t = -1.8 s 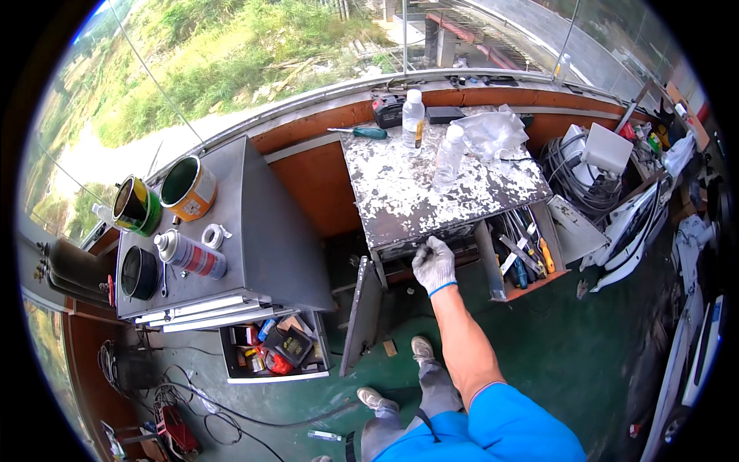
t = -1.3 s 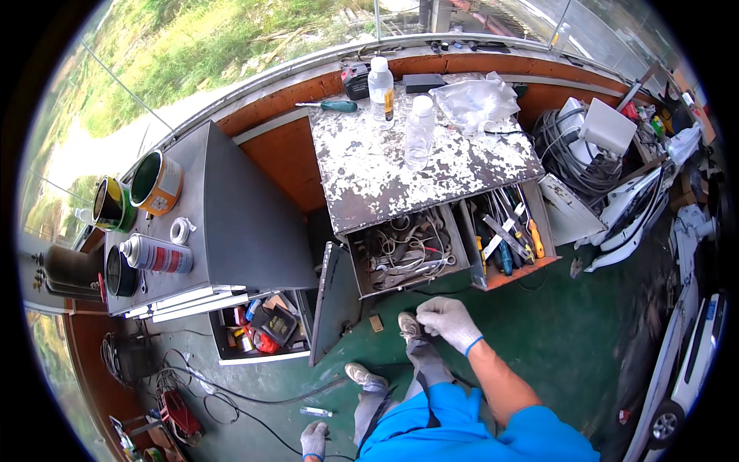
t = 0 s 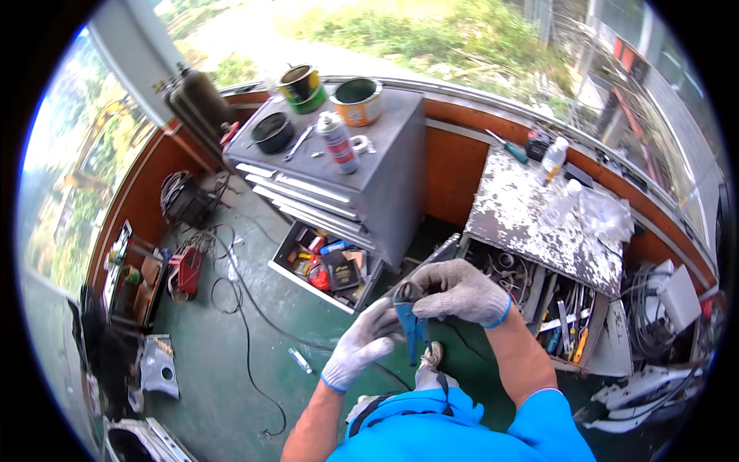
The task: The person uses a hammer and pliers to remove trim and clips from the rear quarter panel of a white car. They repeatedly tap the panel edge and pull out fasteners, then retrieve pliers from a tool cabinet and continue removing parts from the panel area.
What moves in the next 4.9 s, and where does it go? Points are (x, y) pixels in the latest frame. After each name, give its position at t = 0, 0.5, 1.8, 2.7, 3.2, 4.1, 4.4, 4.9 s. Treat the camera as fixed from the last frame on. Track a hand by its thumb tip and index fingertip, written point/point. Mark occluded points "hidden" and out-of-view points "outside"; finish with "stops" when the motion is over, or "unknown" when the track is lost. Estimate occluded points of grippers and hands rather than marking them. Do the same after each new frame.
silver locking pliers: (410, 318) (236, 430) outside outside outside hidden hidden hidden
left hand: (392, 337)/(393, 307) (213, 422)/(215, 408) outside outside outside unknown
right hand: (418, 310)/(410, 301) (278, 441)/(272, 427) outside outside outside unknown

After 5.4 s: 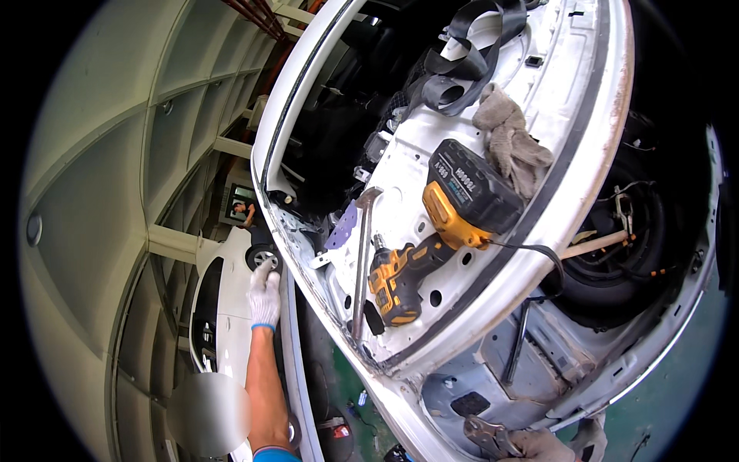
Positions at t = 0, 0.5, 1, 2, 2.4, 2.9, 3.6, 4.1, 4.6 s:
silver locking pliers: (493, 440) (500, 418) (511, 424) (343, 354) (305, 265) (297, 206) (298, 203) (294, 199) (304, 199)
left hand: (271, 274)/(268, 262) (276, 245)/(275, 230) (283, 242)/(280, 229) (343, 370)/(353, 364) (311, 276)/(316, 267) (301, 199)/(301, 191) (298, 196)/(302, 188) (296, 194)/(305, 186) (310, 192)/(320, 184)
right hand: outside/(485, 440) (511, 452)/(501, 432) (512, 459)/(511, 444) (349, 386)/(361, 365) (314, 298)/(322, 282) (284, 205)/(288, 197) (285, 194)/(289, 185) (276, 197)/(280, 185) (282, 195)/(288, 183)

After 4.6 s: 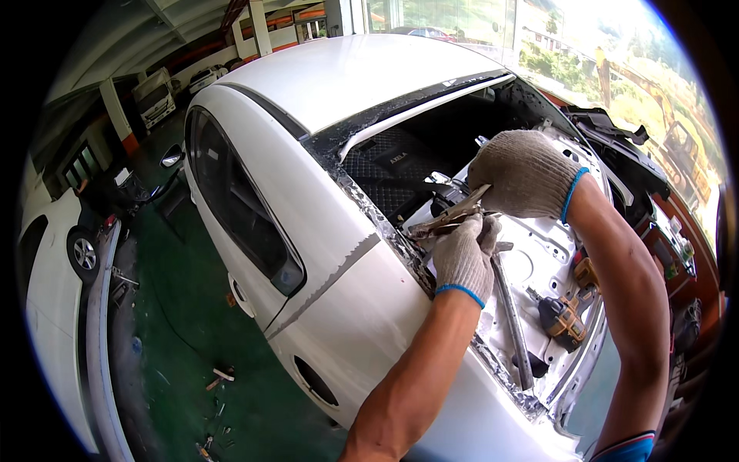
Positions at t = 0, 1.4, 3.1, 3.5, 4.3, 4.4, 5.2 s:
silver locking pliers: (450, 215) (446, 212) (442, 214) (444, 217) (456, 201) (452, 201) (437, 207)
left hand: (475, 213)/(472, 210) (471, 204)/(469, 193) (435, 187)/(449, 188) (436, 189)/(448, 193) (447, 182)/(458, 192) (443, 183)/(458, 193) (428, 256)/(410, 221)
right hand: (493, 197)/(489, 188) (485, 190)/(487, 183) (477, 206)/(466, 186) (489, 226)/(489, 209) (515, 141)/(487, 149) (508, 149)/(484, 157) (465, 157)/(467, 160)

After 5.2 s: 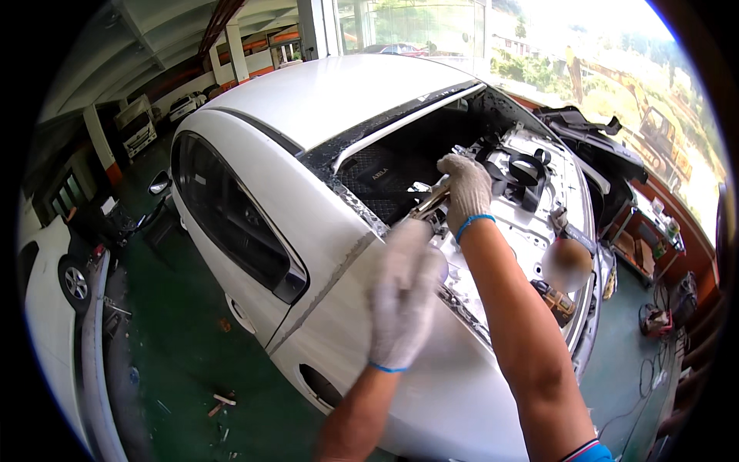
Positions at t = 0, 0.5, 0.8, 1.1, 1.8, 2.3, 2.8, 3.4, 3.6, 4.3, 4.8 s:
silver locking pliers: (425, 208) (415, 209) (407, 207) (415, 206) (442, 207) (445, 216) (446, 226) (448, 222) (445, 212) (426, 214) (411, 221)
left hand: (423, 243)/(404, 217) (383, 173)/(355, 147) (380, 179)/(362, 176) (395, 149)/(377, 122) (424, 183)/(425, 172) (458, 222)/(465, 205) (460, 217)/(460, 192) (469, 202)/(472, 196) (462, 207)/(453, 181) (461, 200)/(450, 191) (447, 198)/(441, 203)
right hand: (446, 160)/(449, 163) (437, 159)/(445, 161) (431, 157)/(441, 160) (441, 156)/(447, 159) (462, 156)/(464, 161) (463, 165)/(468, 155) (475, 145)/(469, 153) (471, 141)/(467, 152) (465, 141)/(459, 154) (441, 167)/(438, 157) (450, 177)/(447, 171)

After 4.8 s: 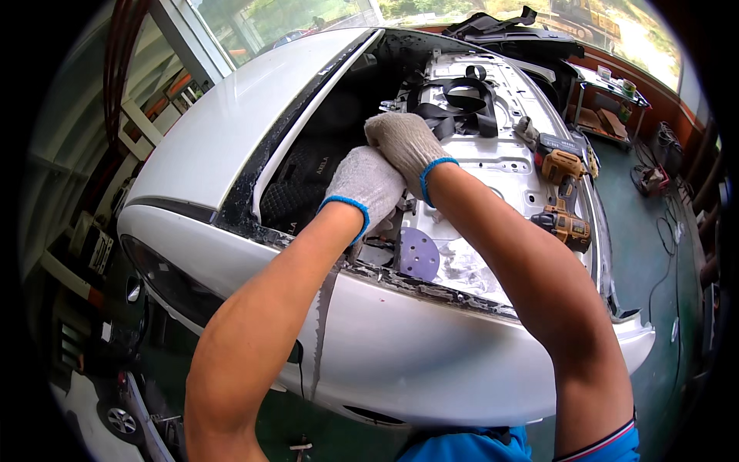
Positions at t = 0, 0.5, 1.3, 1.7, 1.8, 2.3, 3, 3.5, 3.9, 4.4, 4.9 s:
silver locking pliers: (367, 219) (361, 208) (368, 199) (373, 195) (370, 197) (379, 189) stops
steel hammer: (489, 222) (489, 222) (489, 222) (489, 222) (489, 222) (489, 222) (503, 241) (497, 241) (495, 232) (678, 358) (642, 387)
left hand: (394, 173)/(390, 181) (382, 177)/(377, 174) (402, 182)/(381, 173) (415, 160)/(394, 171) (417, 160)/(396, 169) (349, 312)/(304, 279) (342, 278)/(310, 251) (346, 319)/(304, 266) (337, 299)/(300, 249) (308, 279)/(288, 238) (604, 296)/(608, 271)
right hand: (386, 148)/(379, 143) (365, 122)/(365, 118) (367, 121)/(387, 124) (410, 125)/(420, 115) (403, 151)/(413, 138) (369, 302)/(412, 294) (490, 242)/(495, 226) (486, 242)/(485, 218) (489, 232)/(489, 216) (678, 341)/(677, 321) (642, 369)/(642, 369)

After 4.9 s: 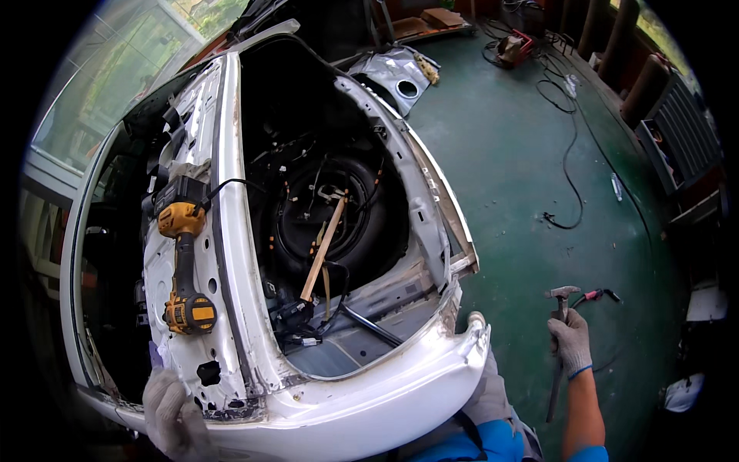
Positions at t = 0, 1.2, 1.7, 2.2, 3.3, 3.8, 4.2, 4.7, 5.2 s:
steel hammer: (560, 346) (596, 381) (591, 382) (568, 342) (561, 408) outside (161, 445) (103, 378) (48, 349)
steel rod chisel: hidden (391, 346) (384, 353) (437, 236) (85, 424) (77, 398) (72, 393) (65, 383) (67, 390)
left hand: (192, 408)/(180, 383) (384, 334)/(368, 336) (377, 334)/(374, 334) (435, 202)/(443, 201) unknown
right hand: (550, 323)/(552, 319) (583, 375)/(586, 375) (578, 372)/(581, 373) (560, 339)/(561, 340) (578, 390)/(568, 375) outside/(268, 455) (152, 447)/(172, 423) (104, 398)/(117, 351) unknown

